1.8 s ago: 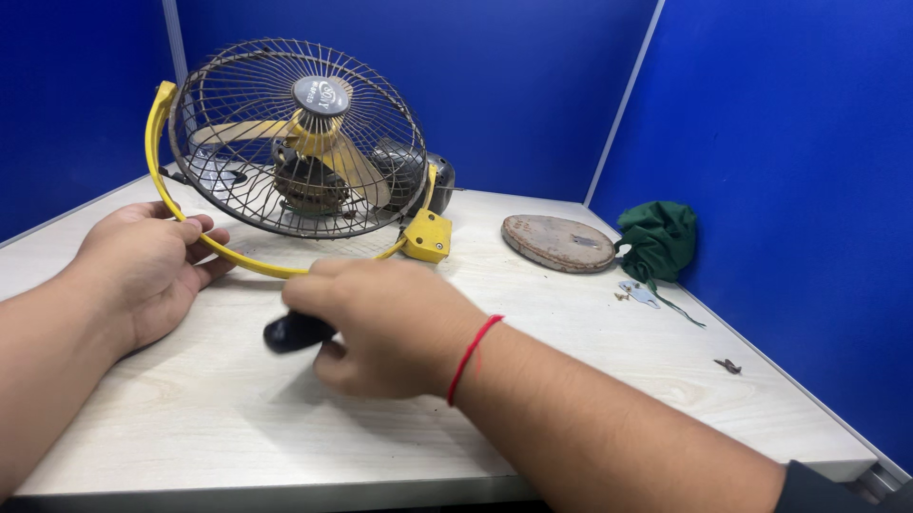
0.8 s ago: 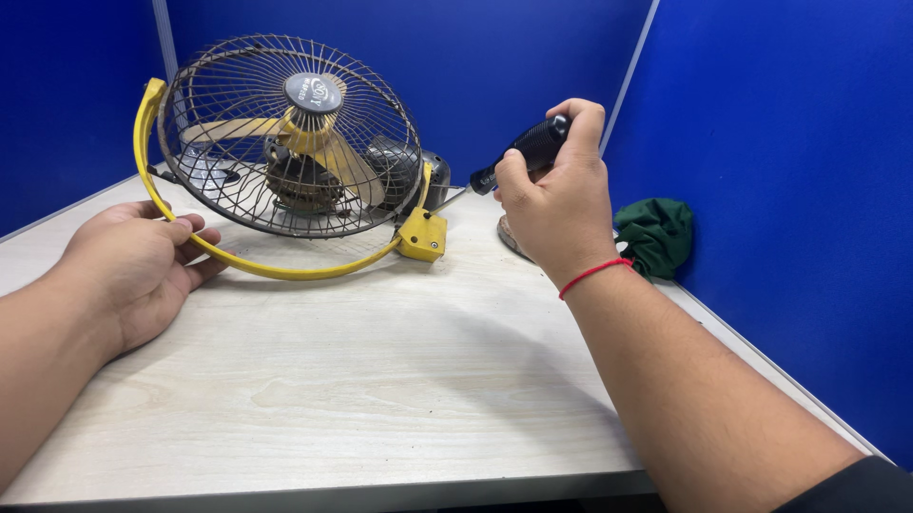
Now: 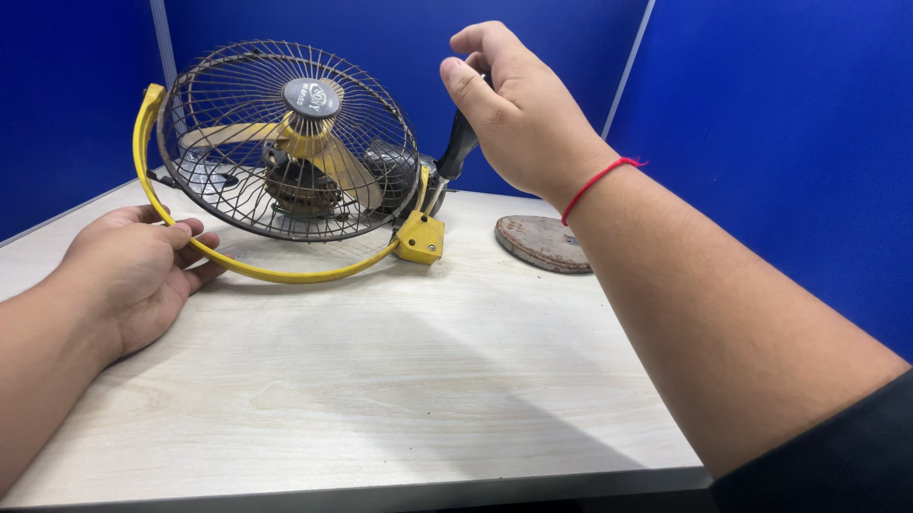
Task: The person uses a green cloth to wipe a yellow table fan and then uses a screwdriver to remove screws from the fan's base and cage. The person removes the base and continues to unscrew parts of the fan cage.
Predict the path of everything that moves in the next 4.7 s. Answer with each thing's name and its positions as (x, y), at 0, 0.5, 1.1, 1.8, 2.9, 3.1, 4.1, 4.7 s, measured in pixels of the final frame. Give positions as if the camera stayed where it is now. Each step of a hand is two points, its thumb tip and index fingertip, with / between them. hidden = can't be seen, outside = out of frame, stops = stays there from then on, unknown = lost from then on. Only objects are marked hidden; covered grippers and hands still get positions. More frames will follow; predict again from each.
left hand: (183, 222)/(187, 217) (183, 224)/(185, 216) (181, 225)/(180, 218) (182, 224)/(179, 214) (174, 222)/(173, 215) (172, 222)/(169, 215) (173, 221)/(181, 220) (180, 221)/(190, 219)
right hand: (454, 67)/(454, 49) (484, 104)/(459, 89) (455, 90)/(439, 72) (454, 66)/(459, 49) (484, 106)/(475, 92) (465, 89)/(469, 93) (483, 114)/(458, 98) (477, 51)/(488, 71)

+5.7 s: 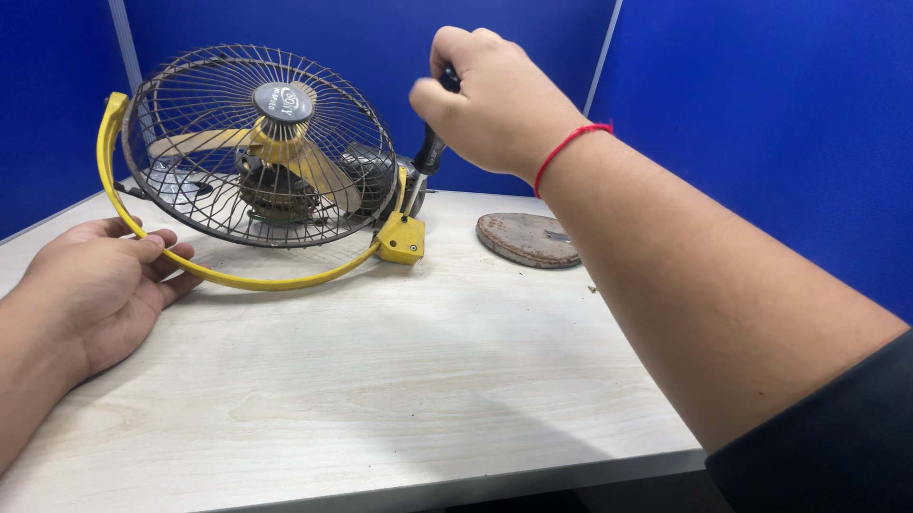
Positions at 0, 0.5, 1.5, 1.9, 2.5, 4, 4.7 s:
black-handled screwdriver: (432, 147) (441, 146) (440, 157) (476, 124) (513, 199) (436, 161) (434, 155)
right hand: (428, 87)/(444, 94) (440, 73)/(448, 85) (420, 96)/(451, 103) (485, 67)/(496, 63) (566, 166)/(566, 168) (402, 161)/(450, 126) (401, 149)/(450, 116)

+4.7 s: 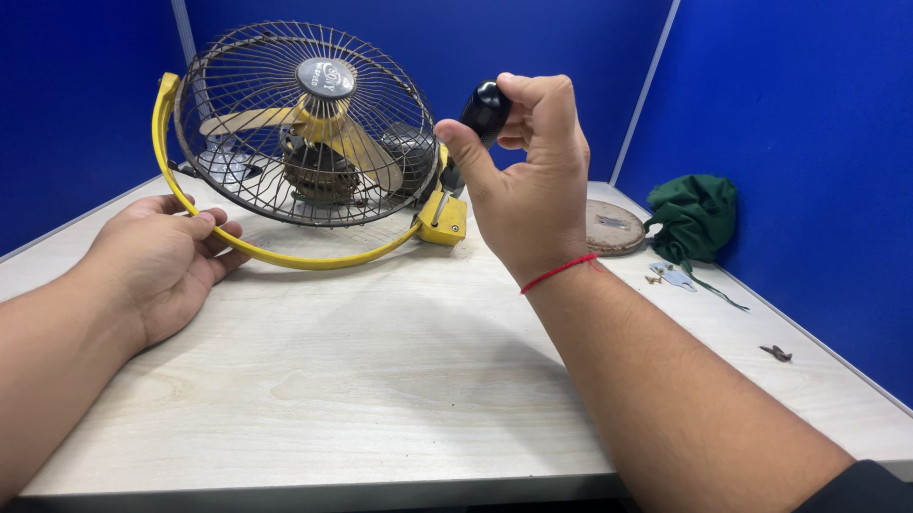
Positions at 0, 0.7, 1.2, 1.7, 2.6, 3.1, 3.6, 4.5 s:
black-handled screwdriver: (472, 134) (468, 145) (465, 140) (475, 142) (479, 150) stops
right hand: (437, 128)/(490, 92) (471, 135)/(509, 86) (449, 140)/(484, 95) (450, 145)/(498, 95) (461, 159)/(513, 106) (470, 170)/(513, 107) (461, 163)/(502, 111) (479, 150)/(509, 101)

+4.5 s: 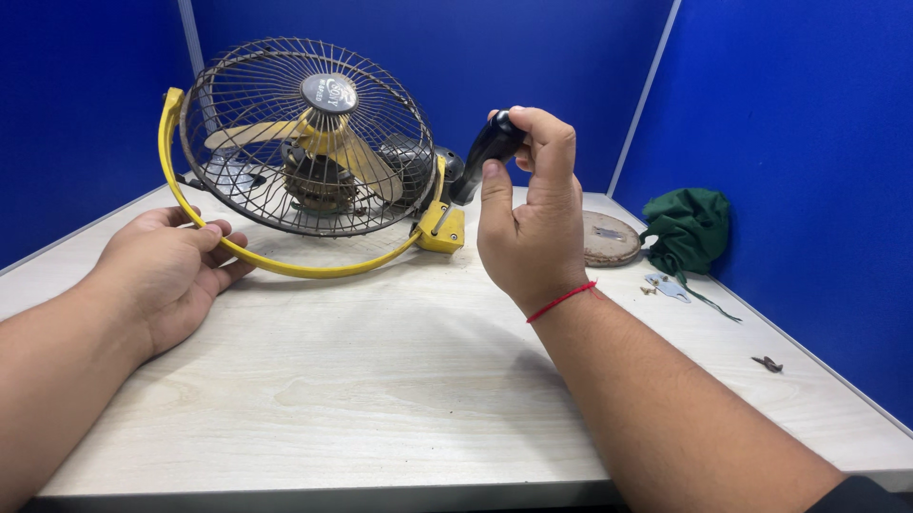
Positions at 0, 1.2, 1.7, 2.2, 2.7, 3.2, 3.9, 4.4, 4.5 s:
right hand: (480, 164)/(510, 118) (483, 162)/(523, 116) (484, 162)/(520, 110) (477, 168)/(507, 112) (493, 142)/(509, 104) (482, 153)/(520, 113) (488, 142)/(521, 94) (495, 144)/(517, 107) (485, 152)/(512, 115)

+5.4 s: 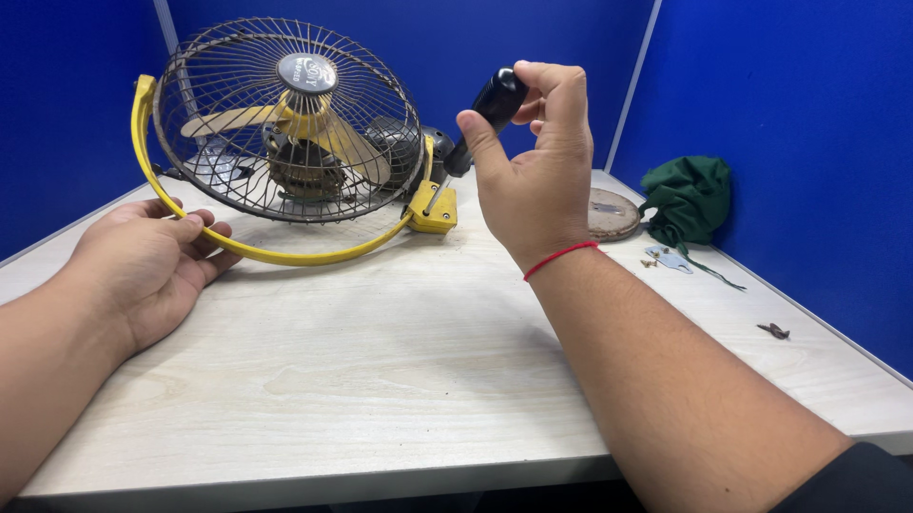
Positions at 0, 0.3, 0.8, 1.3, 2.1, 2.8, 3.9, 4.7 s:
black-handled screwdriver: (478, 128) (467, 128) (462, 127) (456, 128) stops
right hand: (468, 118)/(509, 76) (472, 126)/(502, 78) (450, 119)/(486, 76) (442, 122)/(480, 81) (461, 126)/(481, 81) (443, 122)/(486, 77) (448, 122)/(478, 81) (436, 134)/(480, 88)

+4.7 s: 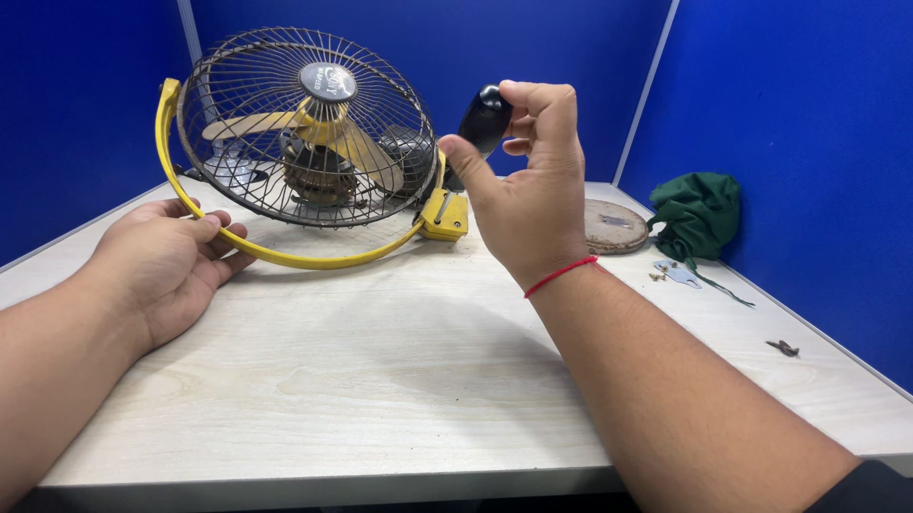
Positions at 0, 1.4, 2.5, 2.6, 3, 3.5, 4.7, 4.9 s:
right hand: (455, 142)/(500, 99) (493, 124)/(502, 89) (493, 116)/(529, 78) (504, 121)/(527, 86) (500, 120)/(515, 84) (492, 124)/(509, 95) (467, 130)/(506, 92) (486, 130)/(513, 86)

